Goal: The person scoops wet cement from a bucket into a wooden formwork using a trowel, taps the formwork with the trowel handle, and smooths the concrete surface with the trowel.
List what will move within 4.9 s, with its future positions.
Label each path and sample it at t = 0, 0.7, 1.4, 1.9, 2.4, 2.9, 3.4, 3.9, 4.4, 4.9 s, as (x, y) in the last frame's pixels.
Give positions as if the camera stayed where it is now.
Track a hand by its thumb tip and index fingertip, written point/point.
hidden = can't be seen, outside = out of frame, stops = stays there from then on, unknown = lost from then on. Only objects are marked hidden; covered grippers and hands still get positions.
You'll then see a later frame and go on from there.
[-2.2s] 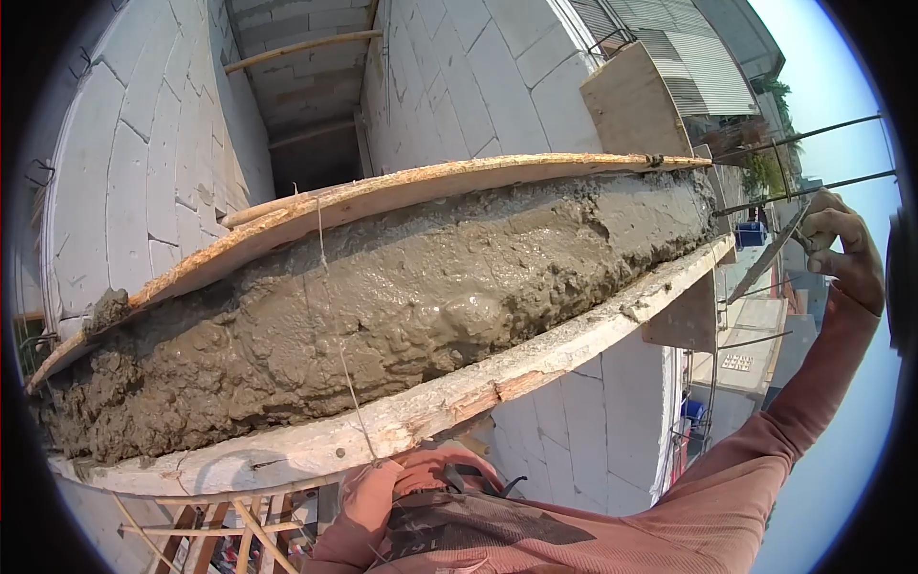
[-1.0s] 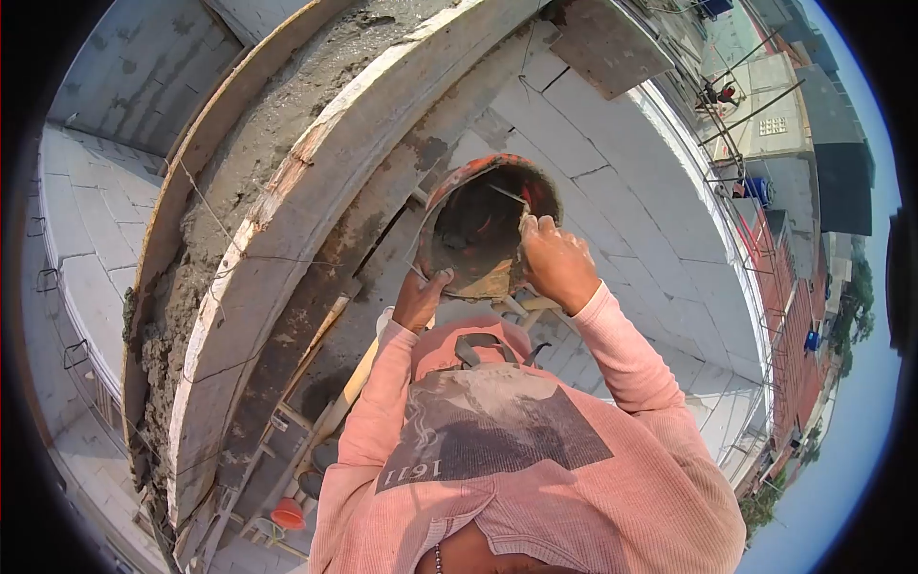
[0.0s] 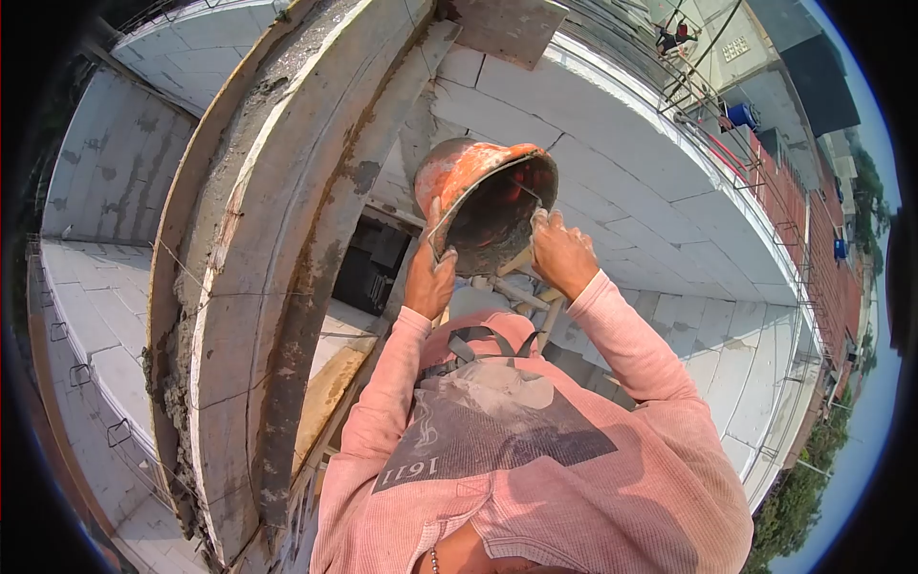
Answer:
steel trowel with wooden handle: (534, 199) (469, 236) (251, 34) (235, 131) (235, 83) (273, 12) outside outside outside outside
cement-stained orange bucket: (485, 201) (470, 199) (440, 227) (434, 228) (441, 226) (441, 232) (479, 250) (479, 250) (478, 251) hidden
left hand: (453, 251)/(440, 205) (437, 261)/(430, 246) (424, 277)/(412, 264) (426, 280)/(400, 265) (430, 277)/(401, 265) (428, 282)/(409, 270) (442, 293)/(431, 278) (458, 310)/(460, 309) (427, 282)/(429, 275) (435, 286)/(440, 284)
right hand: (540, 241)/(546, 221) (515, 256)/(496, 262) outside (285, 42)/(256, 56) outside/(242, 3) outside outside outside outside outside

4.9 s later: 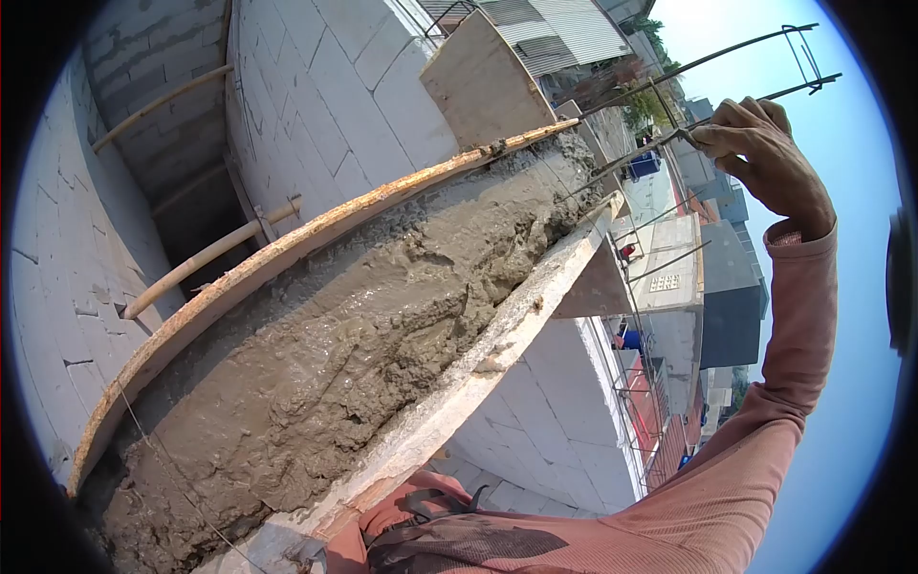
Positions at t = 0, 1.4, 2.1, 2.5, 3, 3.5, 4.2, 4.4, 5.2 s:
steel trowel with wooden handle: (640, 152) (658, 154) (724, 189) (481, 457) (463, 471) (448, 494) (503, 456) (494, 454) (493, 435)
cement-stained orange bucket: hidden (368, 443) (363, 425) (410, 423) (440, 430) (460, 446) (447, 422) (453, 426) (469, 431)
left hand: (365, 462)/(367, 457) (340, 470)/(332, 463) (337, 457)/(319, 430) (370, 460)/(361, 431) (392, 457)/(383, 430) (413, 476)/(399, 447) (408, 466)/(395, 438) (407, 463)/(396, 433) (417, 461)/(414, 438)
right hand: (723, 161)/(704, 139) (724, 164)/(700, 147) (765, 256)/(766, 219) (512, 494)/(515, 478) (469, 513)/(474, 499) (459, 503)/(447, 507) (531, 464)/(510, 462) (485, 481)/(488, 469) (484, 474)/(494, 456)

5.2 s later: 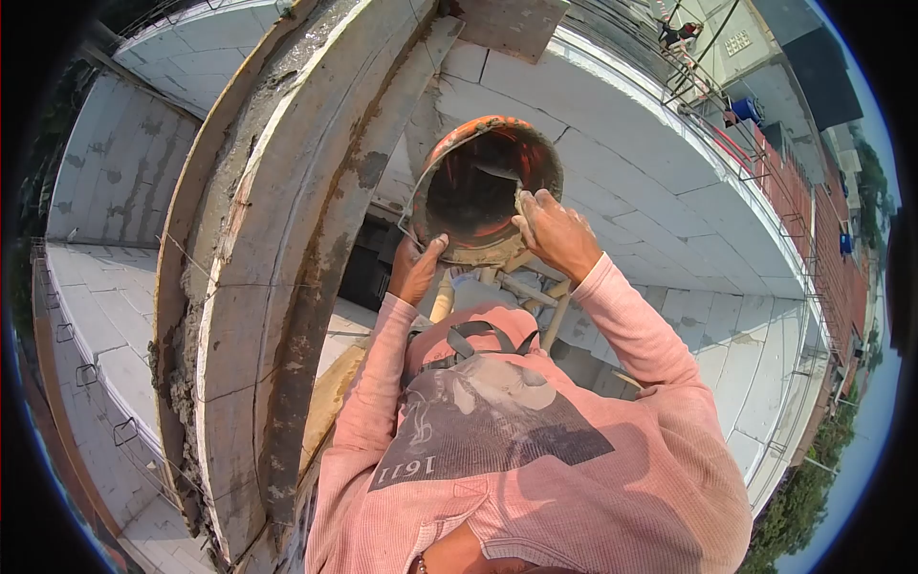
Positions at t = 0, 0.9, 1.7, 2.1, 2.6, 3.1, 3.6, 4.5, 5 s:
steel trowel with wooden handle: (509, 181) (513, 197) (544, 172) (523, 207) (496, 173) outside outside outside outside
cement-stained orange bucket: (486, 189) (488, 194) (487, 179) (501, 174) (479, 159) (458, 188) (467, 210) stops
left hand: (444, 237)/(442, 222) (449, 237)/(442, 215) (457, 226)/(444, 192) (463, 237)/(462, 176) (452, 204)/(436, 191) (436, 234)/(429, 220) (443, 257)/(437, 250) (446, 248)/(434, 237) (444, 252)/(432, 239)
right hand: (522, 226)/(530, 206) (535, 238)/(538, 219) (556, 207)/(562, 202) (535, 218)/(536, 211) (540, 188)/(538, 201) outside outside outside outside

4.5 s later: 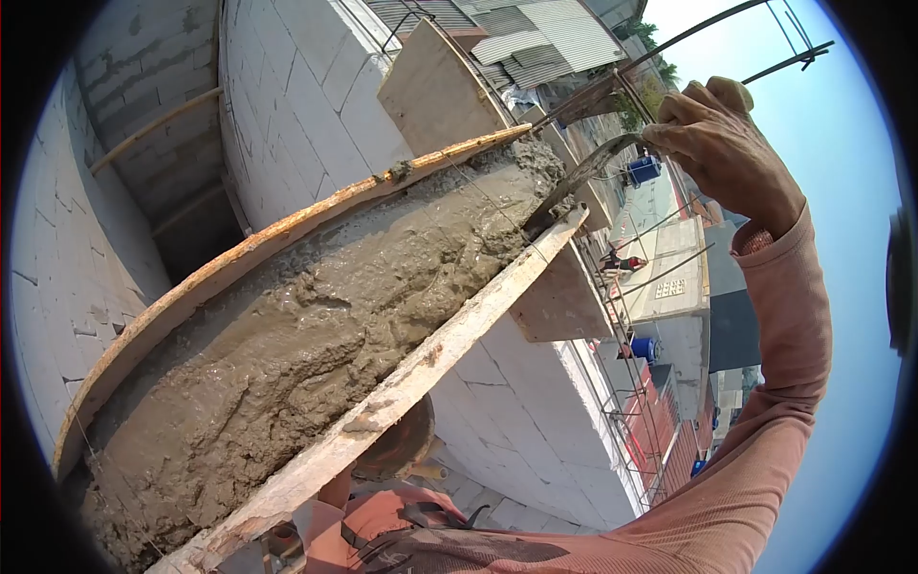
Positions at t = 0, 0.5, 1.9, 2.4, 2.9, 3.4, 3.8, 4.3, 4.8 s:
steel trowel with wooden handle: (592, 166) (589, 166) (613, 172) (560, 483) (452, 305) (498, 292) (491, 185) (314, 371) (246, 496)
cement-stained orange bucket: (393, 438) (390, 438) (383, 446) (354, 445) (321, 478) (310, 471) (311, 473) (271, 483) (255, 502)
left hand: (352, 461)/(341, 436) (348, 462)/(339, 437) (341, 471)/(332, 451) (321, 481)/(316, 457) (289, 511)/(283, 489) (281, 508)/(274, 483) (286, 512)/(278, 486) (262, 524)/(256, 500) (245, 537)/(234, 508)
right hand: (676, 151)/(651, 137) (674, 150)/(643, 142) (717, 196)/(699, 173) (656, 501)/(555, 515) (314, 323)/(327, 259) (376, 293)/(374, 243) (446, 159)/(441, 149) (335, 379)/(307, 323) (110, 495)/(120, 399)

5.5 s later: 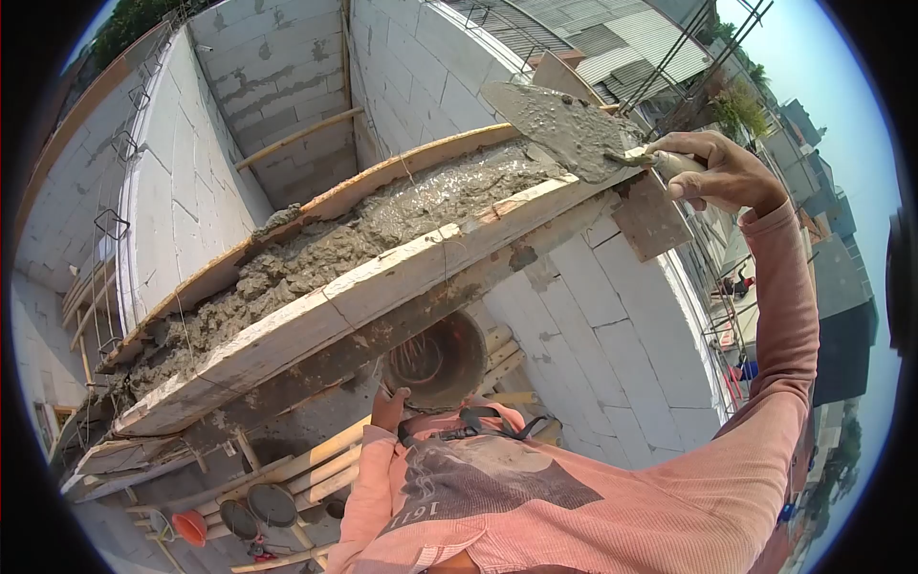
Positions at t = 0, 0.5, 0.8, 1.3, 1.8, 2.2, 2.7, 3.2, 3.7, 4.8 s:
steel trowel with wooden handle: (584, 139) (502, 167) (497, 174) (555, 159) (527, 172) (540, 171) (560, 164) (552, 147) (472, 199) (327, 451)
cement-stained orange bucket: (435, 359) (463, 362) (466, 365) (471, 360) (481, 387) hidden hidden hidden (443, 379) (364, 509)
left hand: (405, 391)/(400, 375) (446, 395)/(433, 383) (452, 397)/(438, 392) (456, 388)/(442, 375) (453, 402)/(445, 396) (460, 457)/(451, 453) (467, 478)/(458, 474) (455, 453)/(444, 449) (434, 404)/(421, 399) (380, 517)/(387, 512)
right hand: (677, 191)/(650, 168) (552, 133)/(547, 131) (538, 144)/(522, 137) (604, 124)/(589, 116) (588, 146)/(571, 130) (595, 150)/(574, 130) (607, 135)/(591, 121) (597, 127)/(584, 117) (534, 156)/(518, 143) (353, 444)/(366, 434)

